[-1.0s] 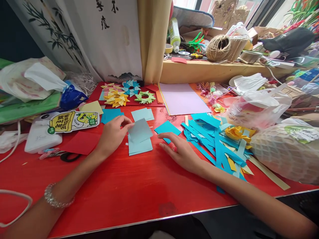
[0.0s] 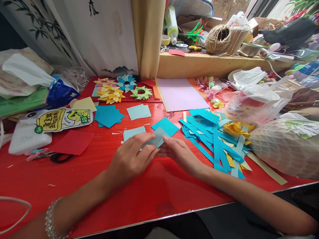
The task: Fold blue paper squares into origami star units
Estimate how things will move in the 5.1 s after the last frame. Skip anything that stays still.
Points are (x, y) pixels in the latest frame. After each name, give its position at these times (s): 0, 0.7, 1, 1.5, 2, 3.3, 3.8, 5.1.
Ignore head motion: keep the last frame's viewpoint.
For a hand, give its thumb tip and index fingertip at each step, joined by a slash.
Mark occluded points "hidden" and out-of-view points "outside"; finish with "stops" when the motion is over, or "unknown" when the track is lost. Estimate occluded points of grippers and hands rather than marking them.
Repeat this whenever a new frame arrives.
light blue paper square: (158, 138) (153, 152) (153, 151) (154, 154) (158, 168) (153, 148) (158, 145) (154, 177)
left hand: (154, 149)/(155, 149) (155, 141)/(155, 144) (155, 140)/(154, 144) (154, 139)/(152, 146) (159, 150)/(156, 159) (159, 151)/(157, 138) (159, 150)/(162, 136) (133, 127)/(133, 129)
right hand: (162, 136)/(159, 148) (156, 146)/(161, 154) (158, 144)/(161, 153) (157, 145)/(165, 154) (158, 148)/(159, 153) (160, 141)/(158, 129) (159, 144)/(153, 132) (165, 138)/(163, 137)

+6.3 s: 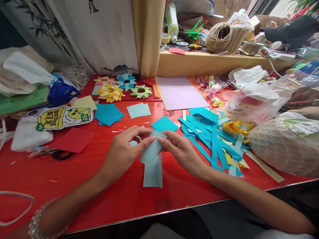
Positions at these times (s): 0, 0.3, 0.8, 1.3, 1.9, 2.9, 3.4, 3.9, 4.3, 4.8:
light blue paper square: (152, 149) (152, 149) (152, 150) (161, 153) (145, 183) stops
light blue paper square: (134, 142) (134, 142) (134, 142) (134, 142) (137, 137) (159, 138) (154, 149) (155, 149) (156, 150) (161, 151)
left hand: (155, 137)/(154, 135) (156, 138)/(155, 140) (155, 138)/(153, 142) (162, 147)/(155, 157) (138, 137)/(130, 131) (148, 148)/(160, 142) (156, 138)/(155, 140) (155, 139)/(153, 141) (156, 137)/(153, 142) (159, 143)/(154, 148)
right hand: (160, 139)/(155, 141) (160, 140)/(154, 144) (159, 140)/(154, 146) (164, 135)/(164, 139) (169, 123)/(170, 118) (165, 132)/(154, 140) (157, 140)/(160, 147) (158, 138)/(162, 148) (159, 139)/(161, 148) (160, 137)/(157, 141)

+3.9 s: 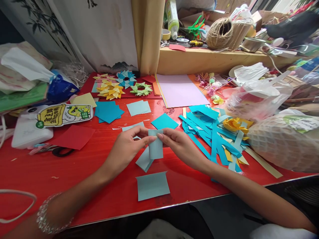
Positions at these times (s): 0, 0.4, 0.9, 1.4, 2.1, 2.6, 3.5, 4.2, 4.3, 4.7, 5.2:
light blue paper square: (156, 145) (156, 146) (162, 147) (165, 162) (170, 132) (156, 159) stops
light blue paper square: (133, 127) (133, 127) (133, 127) (133, 127) (133, 127) (136, 137) (154, 137) (158, 135) (160, 135) (156, 138) (155, 143)
left hand: (155, 136)/(154, 138) (156, 134)/(153, 139) (159, 140)/(154, 145) (164, 148)/(156, 159) (133, 118)/(133, 123) (135, 126)/(129, 126) (150, 132)/(145, 132) (161, 151)/(164, 127) (157, 142)/(163, 126) (148, 124)/(153, 120) (155, 134)/(155, 131)
right hand: (159, 135)/(162, 144) (159, 135)/(162, 144) (160, 133)/(157, 137) (183, 109)/(178, 116) (175, 116)/(181, 127) (164, 129)/(161, 121) (158, 134)/(155, 140) (165, 124)/(151, 128) (160, 130)/(150, 132) (157, 133)/(149, 134) (157, 136)/(148, 139)

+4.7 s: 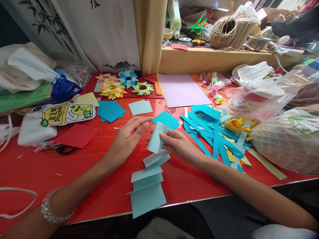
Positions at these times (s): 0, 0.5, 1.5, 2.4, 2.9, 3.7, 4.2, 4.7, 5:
light blue paper square: (158, 137) (156, 142) (157, 141) (163, 148) (164, 135) (135, 124) stops
teal paper square: (167, 119) (167, 119) (167, 119) (167, 119) (167, 119) (167, 119) (162, 122) (149, 136) (151, 137)
left hand: (149, 123)/(155, 119) (157, 133)/(156, 131) (154, 131)/(150, 135) (162, 145)/(155, 151) (155, 134)/(149, 142) (124, 121)/(128, 116) (133, 125)/(135, 119) (142, 133)/(150, 128) (144, 142)/(150, 143)
right hand: (159, 132)/(150, 133) (158, 135)/(149, 138) (160, 133)/(161, 142) (160, 135)/(159, 133) (174, 117)/(174, 123) (164, 131)/(167, 114) (168, 125)/(167, 118) (163, 135)/(153, 127) (166, 123)/(163, 132)

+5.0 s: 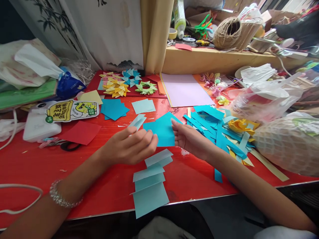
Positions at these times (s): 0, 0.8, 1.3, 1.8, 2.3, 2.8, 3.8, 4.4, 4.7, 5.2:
teal paper square: (160, 134) (162, 123) (164, 124) (164, 126) (164, 129) (165, 129) (164, 129) (161, 133) (161, 130) (163, 143)
left hand: (148, 140)/(154, 141) (156, 130)/(154, 133) (156, 127)/(153, 120) (160, 132)/(155, 120) (159, 130)/(156, 124) (161, 134)/(157, 124) (159, 132)/(155, 124) (159, 131)/(156, 134) (159, 131)/(153, 135) (162, 135)/(157, 140)
right hand: (171, 122)/(167, 131) (171, 126)/(165, 124) (172, 124)/(166, 123) (172, 124)/(169, 128) (171, 126)/(170, 130) (170, 126)/(171, 131) (170, 126)/(170, 131) (168, 130)/(174, 136) (167, 131)/(167, 136) (167, 132)/(167, 138)

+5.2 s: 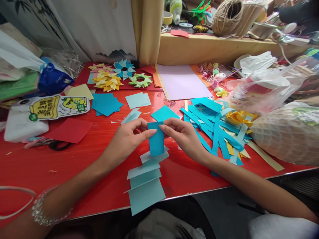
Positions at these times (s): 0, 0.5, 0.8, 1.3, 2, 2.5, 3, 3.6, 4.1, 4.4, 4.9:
light blue paper square: (147, 195) (147, 195) (147, 195) (147, 195) (131, 157) (140, 162) stops
light blue paper square: (144, 173) (144, 173) (144, 173) (144, 173) (123, 146) (123, 149) hidden hidden hidden hidden hidden
light blue paper square: (154, 157) (154, 157) (154, 157) (154, 157) (140, 134) hidden hidden hidden hidden hidden hidden
teal paper square: (156, 139) (151, 148) (142, 132) (148, 131) (135, 112) (136, 108) stops
teal paper square: (165, 114) (165, 114) (165, 114) (165, 114) (165, 115) (156, 116) (160, 118) (155, 121) (163, 127) (159, 133) (161, 131)
left hand: (157, 130)/(151, 136) (157, 128)/(154, 134) (138, 110)/(137, 115) (156, 144)/(160, 130) (140, 128)/(142, 123) (147, 121)/(139, 132) (143, 128)/(157, 120) (150, 127)/(158, 120) (154, 128)/(153, 126) (155, 132)/(154, 120) (153, 135)/(165, 120)
right hand: (162, 126)/(162, 133) (154, 139)/(158, 148) (151, 145)/(150, 153) (163, 125)/(163, 111) (170, 117)/(167, 118) (165, 127)/(166, 102) (174, 110)/(164, 116) (161, 126)/(163, 133) (162, 125)/(160, 132) stops

